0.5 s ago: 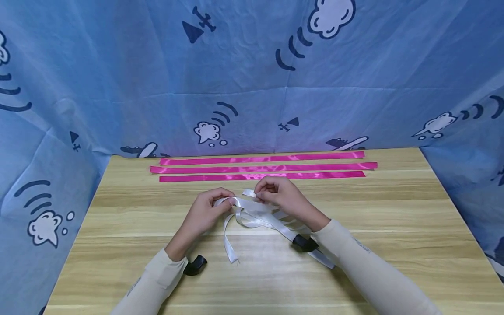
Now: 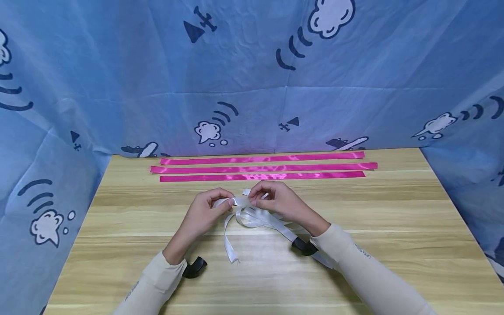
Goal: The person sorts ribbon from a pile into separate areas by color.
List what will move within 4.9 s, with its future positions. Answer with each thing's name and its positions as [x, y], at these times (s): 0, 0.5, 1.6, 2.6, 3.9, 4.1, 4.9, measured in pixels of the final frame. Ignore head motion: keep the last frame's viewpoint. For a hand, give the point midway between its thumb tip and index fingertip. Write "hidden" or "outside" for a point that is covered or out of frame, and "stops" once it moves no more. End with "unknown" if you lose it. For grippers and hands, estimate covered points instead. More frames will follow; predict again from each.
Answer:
white satin ribbon: [255, 205] [254, 204] [254, 197] [256, 196] stops
left hand: [243, 201] [243, 201] [221, 193] [202, 191] [174, 191] [168, 191] [150, 190]
right hand: [259, 199] [261, 202] [284, 194] [323, 194] [363, 193] [368, 192] [380, 187]

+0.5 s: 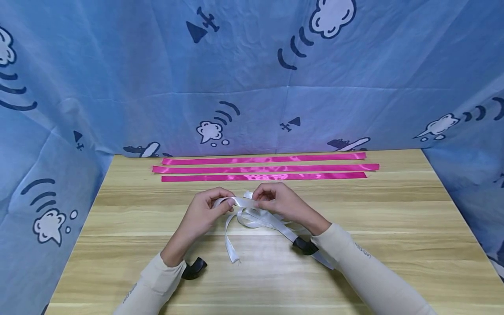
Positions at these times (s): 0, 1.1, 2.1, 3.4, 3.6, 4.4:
white satin ribbon: [255, 204] [256, 197] [257, 196] stops
left hand: [244, 200] [222, 192] [203, 191] [175, 190] [170, 190] [152, 189]
right hand: [262, 202] [286, 194] [324, 194] [365, 193] [369, 192] [382, 187]

